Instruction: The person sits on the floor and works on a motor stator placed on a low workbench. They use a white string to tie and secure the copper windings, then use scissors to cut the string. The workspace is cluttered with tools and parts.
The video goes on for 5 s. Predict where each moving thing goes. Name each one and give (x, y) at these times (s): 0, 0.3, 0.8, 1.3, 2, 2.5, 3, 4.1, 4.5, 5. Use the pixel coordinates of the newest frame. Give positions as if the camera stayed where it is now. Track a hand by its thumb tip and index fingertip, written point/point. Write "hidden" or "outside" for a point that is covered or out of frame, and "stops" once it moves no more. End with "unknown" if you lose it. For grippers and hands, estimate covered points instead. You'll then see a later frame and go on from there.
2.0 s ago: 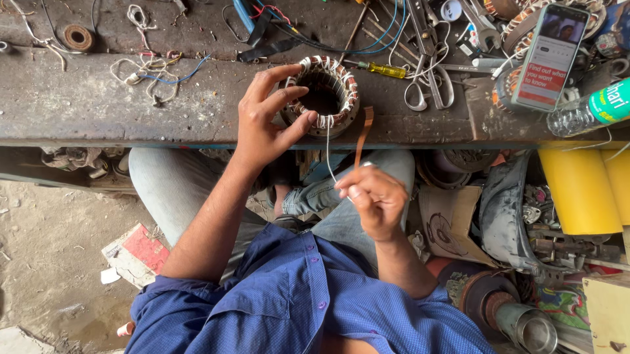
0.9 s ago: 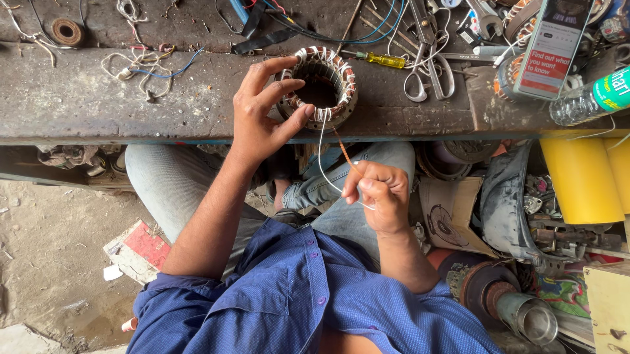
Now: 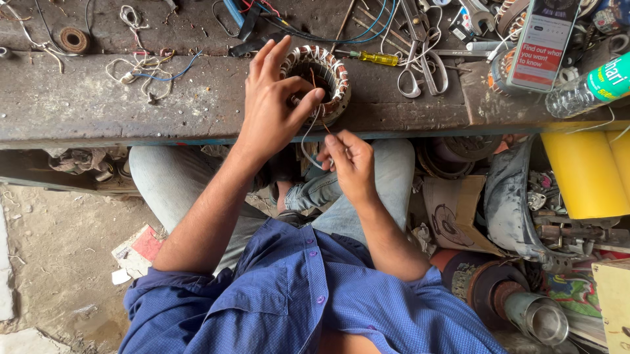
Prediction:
white string: (303, 143) (313, 132) (342, 158) (331, 153) (306, 137) (321, 134) (323, 145) (322, 151) (324, 142) (318, 136)
copper wire needle: (326, 128) (319, 111) hidden hidden (334, 177) (318, 173) (314, 167) (332, 149) (335, 144) (334, 135)
left hand: (320, 99)/(310, 94) (330, 90)/(324, 81) (386, 256)/(391, 255) (344, 212)/(346, 221) (327, 177)/(327, 175) (304, 158)/(313, 164) (299, 144)/(304, 159) (293, 95)/(284, 70) (294, 97)/(286, 71) (320, 90)/(306, 92)
right hand: (329, 138)/(324, 152) (321, 141)/(320, 136) (339, 166)/(335, 164) (332, 170)/(338, 154) (324, 185)/(325, 170) (336, 191)/(333, 196) (328, 193)/(327, 201) (348, 169)/(344, 189) (346, 157)/(344, 174) (339, 148)/(345, 160)

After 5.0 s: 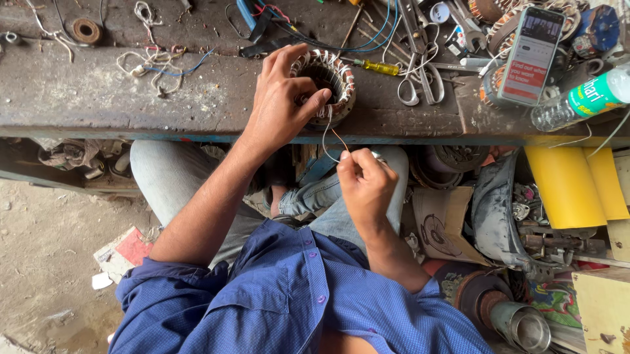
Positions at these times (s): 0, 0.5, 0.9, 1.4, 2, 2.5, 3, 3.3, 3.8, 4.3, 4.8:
white string: (324, 140) (324, 125) (316, 137) (321, 139) (319, 146) (325, 139) (329, 142) (313, 146) (323, 135) (366, 136) (334, 150)
copper wire needle: (340, 139) (334, 148) (328, 157) (318, 172) (308, 167) (335, 191) (373, 223) (372, 213) (362, 185) (468, 140) (343, 140)
left hand: (327, 96)/(313, 97) (329, 94)/(317, 94) (326, 86)/(322, 82) (300, 188)/(303, 195) (302, 174)/(302, 184) (327, 173)/(326, 181) (364, 230)/(363, 228) (364, 216)/(365, 208) (361, 199)/(362, 192) (324, 114)/(321, 96) (334, 124)/(326, 110)
right hand: (344, 152)/(349, 163) (318, 133)/(324, 132) (317, 142)/(326, 133) (352, 148)/(359, 138) (337, 126)/(350, 102) (349, 117)/(350, 96) (328, 180)/(331, 169) (352, 202)/(366, 179) (339, 205)/(350, 190) (433, 168)/(430, 167) (349, 160)/(347, 165)

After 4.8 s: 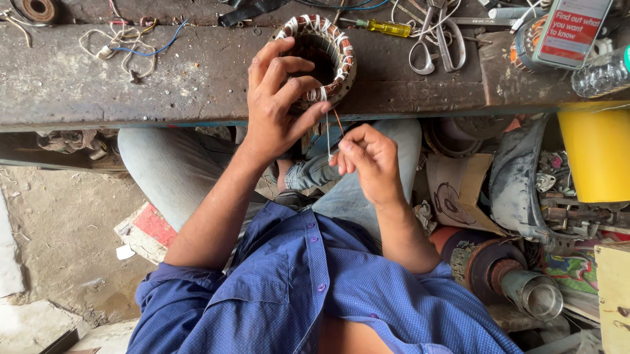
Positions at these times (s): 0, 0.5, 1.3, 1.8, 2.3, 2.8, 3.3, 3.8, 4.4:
white string: (328, 133) (324, 132) (330, 124) (326, 128) (324, 115) (326, 103) (325, 99) (333, 111) (327, 106)
copper wire needle: (338, 120) (334, 116) (335, 108) (334, 106) hidden hidden hidden (355, 149) hidden
left hand: (326, 103)/(315, 87) (321, 99)/(309, 89) (323, 98)/(309, 85) (325, 103)/(309, 85) (325, 89)/(307, 84) (326, 72)/(320, 65) (317, 59)/(316, 52) (401, 197)/(400, 193) (327, 151)/(326, 149)
right hand: (345, 143)/(343, 149) (342, 135)/(341, 144) (344, 116)/(349, 131) (343, 111)/(347, 125) (331, 100)/(337, 101) (332, 117)/(340, 109) (338, 118)/(346, 107) (350, 88)/(358, 85) (349, 94)/(359, 88)

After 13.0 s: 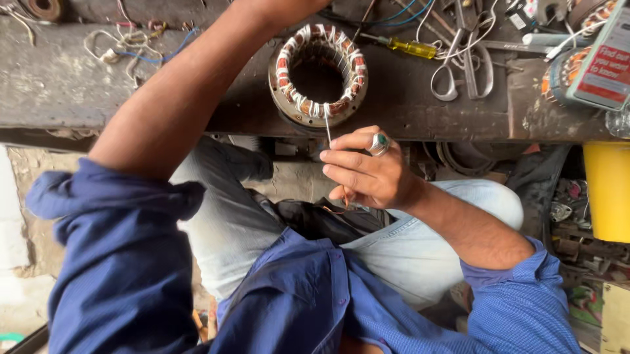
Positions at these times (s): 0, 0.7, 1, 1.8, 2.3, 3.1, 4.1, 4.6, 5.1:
white string: (328, 128) (331, 124) (334, 132) (333, 128) (337, 125) (336, 141) (368, 119) (350, 130) (347, 127)
copper wire needle: (345, 197) (379, 161) (383, 172) hidden hidden (387, 121) (396, 139) (361, 128) hidden
right hand: (329, 204)/(328, 172) (345, 154)/(350, 165) (348, 162)/(348, 168) (346, 151)/(342, 148) (364, 132)/(352, 133) (361, 157)/(354, 155) (471, 146)/(446, 144) (366, 150)/(360, 173) (357, 147)/(362, 173)

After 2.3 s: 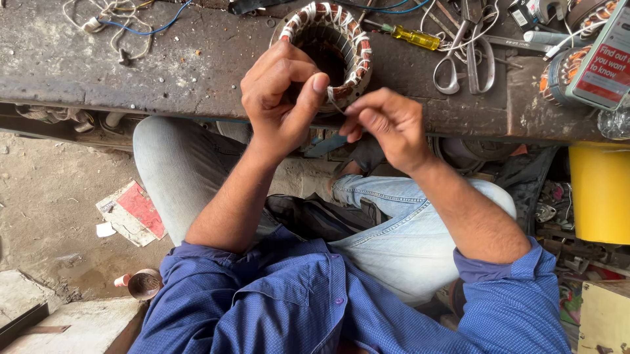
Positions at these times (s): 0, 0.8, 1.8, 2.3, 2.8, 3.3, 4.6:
white string: (337, 105) (334, 123) (369, 96) (349, 112) (346, 110) hidden hidden
copper wire needle: hidden (388, 106) (395, 119) (360, 111) hidden hidden hidden
left hand: (324, 74)/(314, 79) (333, 100)/(328, 83) (327, 100)/(330, 82) (334, 96)/(331, 82) (326, 98)/(336, 86) (339, 93)/(330, 81) (357, 104)/(352, 92)
right hand: (363, 115)/(351, 116) (358, 140)/(351, 139) (471, 129)/(446, 126) (364, 133)/(356, 159) (355, 131)/(358, 159) (343, 108)/(344, 128) (354, 105)/(357, 80)

